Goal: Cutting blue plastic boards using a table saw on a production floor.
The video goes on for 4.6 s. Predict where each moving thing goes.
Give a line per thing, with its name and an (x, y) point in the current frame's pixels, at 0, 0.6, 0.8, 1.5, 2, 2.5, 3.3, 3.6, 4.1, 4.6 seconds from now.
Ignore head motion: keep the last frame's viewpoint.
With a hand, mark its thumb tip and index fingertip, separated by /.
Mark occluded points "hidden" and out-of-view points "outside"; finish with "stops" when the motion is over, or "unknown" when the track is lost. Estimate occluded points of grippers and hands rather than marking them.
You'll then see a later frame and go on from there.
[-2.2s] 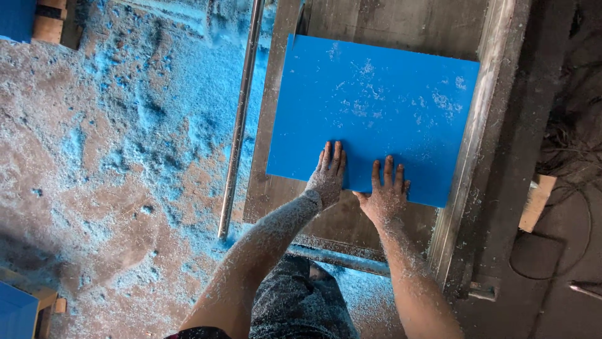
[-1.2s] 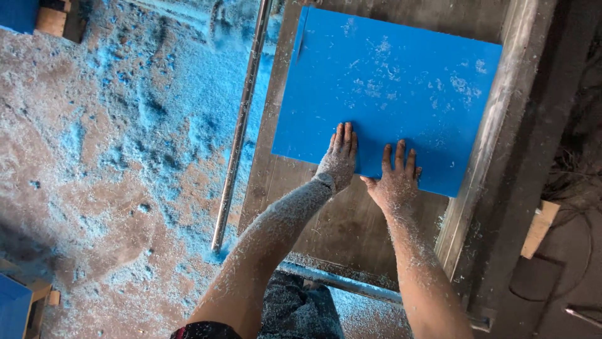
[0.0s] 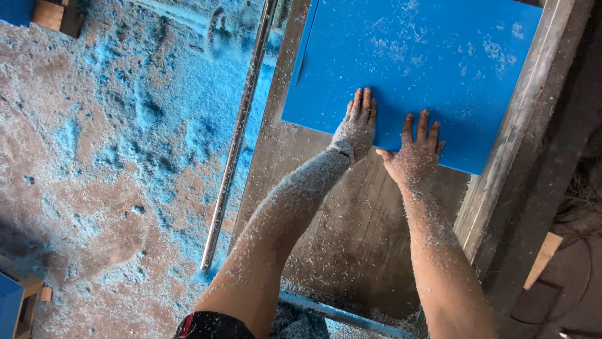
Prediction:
small blue plastic board: (411, 66) (421, 48) (431, 23) outside outside outside outside outside hidden hidden
blue plastic board: hidden hidden hidden hidden hidden outside outside outside outside (154, 32)
left hand: (370, 127)/(372, 99) (378, 106)/(380, 79) (390, 80)/(392, 53) (396, 285)/(403, 265) (180, 287)/(184, 275) (125, 231)/(131, 225) (87, 147)/(84, 137) (60, 114)/(52, 102) (69, 91)/(61, 83) (34, 51)/(6, 39)
right hand: (378, 149)/(410, 116) (371, 243)/(391, 231) (368, 249)/(389, 236) (378, 277)/(399, 264) (382, 247)/(410, 252) (295, 277)/(314, 276) (195, 233)/(205, 237) (188, 187)/(197, 191) (193, 183)/(200, 191) (227, 200)/(245, 216)

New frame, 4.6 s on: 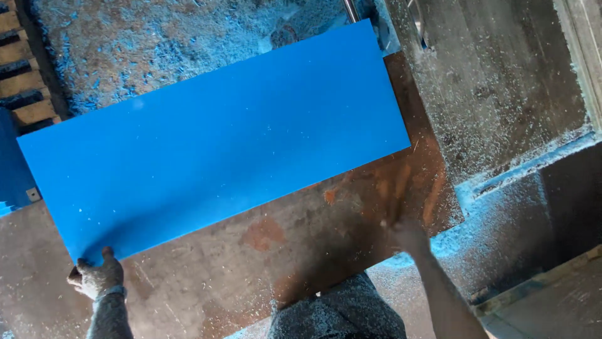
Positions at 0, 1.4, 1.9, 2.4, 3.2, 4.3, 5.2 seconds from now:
blue plastic board: (221, 139) (350, 138) hidden hidden (467, 90) (471, 81) (459, 80)
rusty metal sliding saw table: (230, 226) hidden hidden (323, 191) (323, 191) (323, 191) (326, 185)
right hand: (382, 223)/(399, 224) (515, 136)/(538, 121) outside/(552, 8) (584, 196)/(584, 205) (572, 120)/(564, 133) (550, 131)/(567, 127) (518, 131)/(535, 99)

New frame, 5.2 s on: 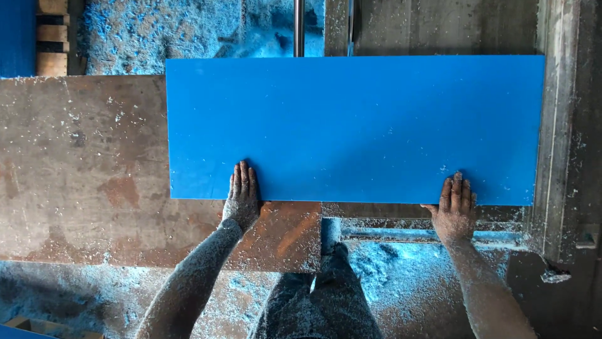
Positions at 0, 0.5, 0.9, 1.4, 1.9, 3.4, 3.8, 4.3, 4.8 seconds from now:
blue plastic board: (354, 130) (352, 125) (353, 117) (352, 104) (353, 88) (351, 68) (251, 61) (240, 47) (246, 77)
cut half of blue plastic board: hidden hidden hidden hidden hidden hidden (452, 69) (473, 32) hidden
rusty metal sliding saw table: (127, 171) (129, 167) (131, 165) (133, 154) (137, 139) (139, 110) (139, 101) (137, 99) (157, 114)
left hand: (266, 196)/(249, 169) (267, 192)/(249, 165) (266, 186)/(247, 158) (265, 175)/(245, 147) (266, 162)/(244, 132) (262, 127)/(239, 91) (263, 119)/(238, 82) (247, 110)/(220, 72) (254, 147)/(238, 121)
right hand: (422, 204)/(448, 180) (422, 198)/(448, 176) (421, 192)/(448, 168) (422, 179)/(449, 156) (422, 165)/(450, 140) (425, 131)/(456, 103) (428, 120)/(459, 90) (511, 193)/(534, 189) (298, 285)/(304, 281)

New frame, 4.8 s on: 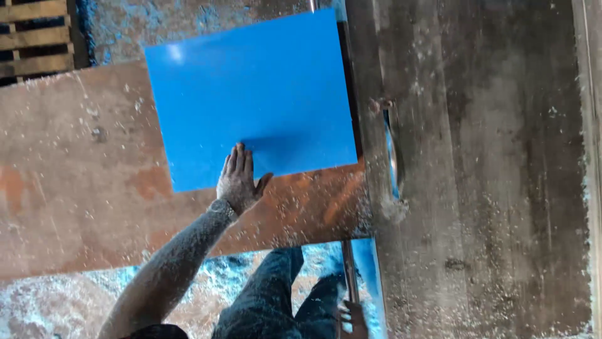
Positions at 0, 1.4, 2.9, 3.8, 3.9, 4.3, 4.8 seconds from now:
blue plastic board: (252, 102) (249, 158) (245, 224) (443, 314) (448, 295) (481, 237) (485, 220)
left hand: (266, 169)/(248, 145) (218, 250)/(194, 246) (164, 253)/(165, 263) outside (372, 336)/(360, 336) (406, 277)/(390, 274) (399, 254)/(386, 266)
right hand: (327, 315)/(332, 310) (324, 201)/(361, 191) (331, 238)/(347, 235) outside (539, 334)/outside (553, 291)/(546, 289) (556, 281)/(547, 281)

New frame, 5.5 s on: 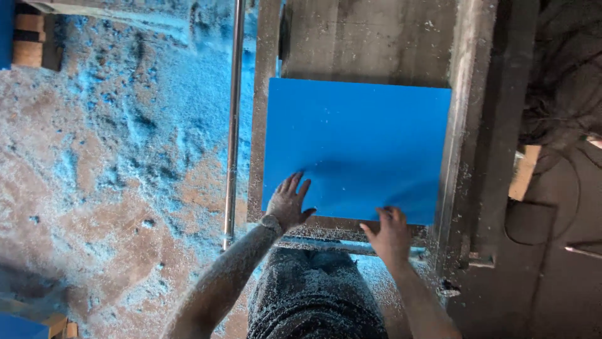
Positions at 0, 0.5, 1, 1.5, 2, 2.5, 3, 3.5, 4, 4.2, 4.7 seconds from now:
blue plastic board: (356, 151) (367, 146) (361, 140) (359, 134) (357, 126) (353, 116) (350, 94) (353, 68) (371, 34) (379, 14) outside
left hand: (314, 208)/(305, 178) (341, 212)/(340, 175) (343, 202)/(341, 168) (339, 203)/(340, 163) (338, 200)/(337, 157) (337, 181)/(335, 147) (332, 161)/(332, 129) (335, 148)/(332, 108) (344, 121)/(340, 83) (353, 103)/(346, 68) (358, 64)/(354, 36)
right hand: (363, 226)/(379, 210) (356, 213)/(372, 183) (358, 207)/(374, 176) (356, 201)/(373, 171) (353, 195)/(370, 165) (353, 187)/(369, 156) (349, 171)/(366, 137) (349, 151)/(367, 116) (357, 129)/(375, 92) (362, 116)/(381, 77) (368, 85)/(390, 44)

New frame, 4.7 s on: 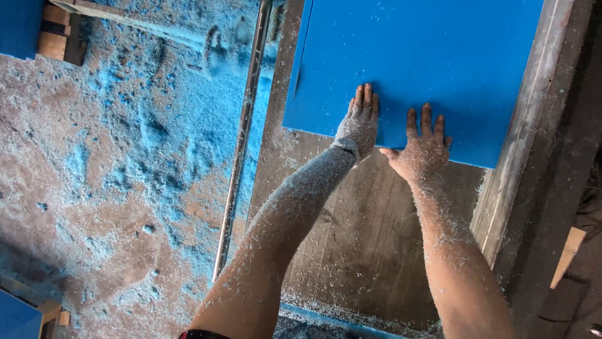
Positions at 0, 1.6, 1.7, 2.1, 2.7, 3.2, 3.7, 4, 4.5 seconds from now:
blue plastic board: (412, 64) (419, 31) (419, 31) (419, 31) (419, 31) (419, 31) hidden hidden hidden
long blue plastic board: hidden outside outside outside outside (27, 83) (26, 63) (20, 73) outside
right hand: (381, 148)/(413, 110) (373, 310)/(398, 301) (363, 319)/(387, 313) (291, 314)/(317, 313) (157, 262)/(171, 257) (177, 190)/(199, 199) (183, 206)/(216, 223) (178, 211)/(211, 227) (169, 215)/(179, 228)

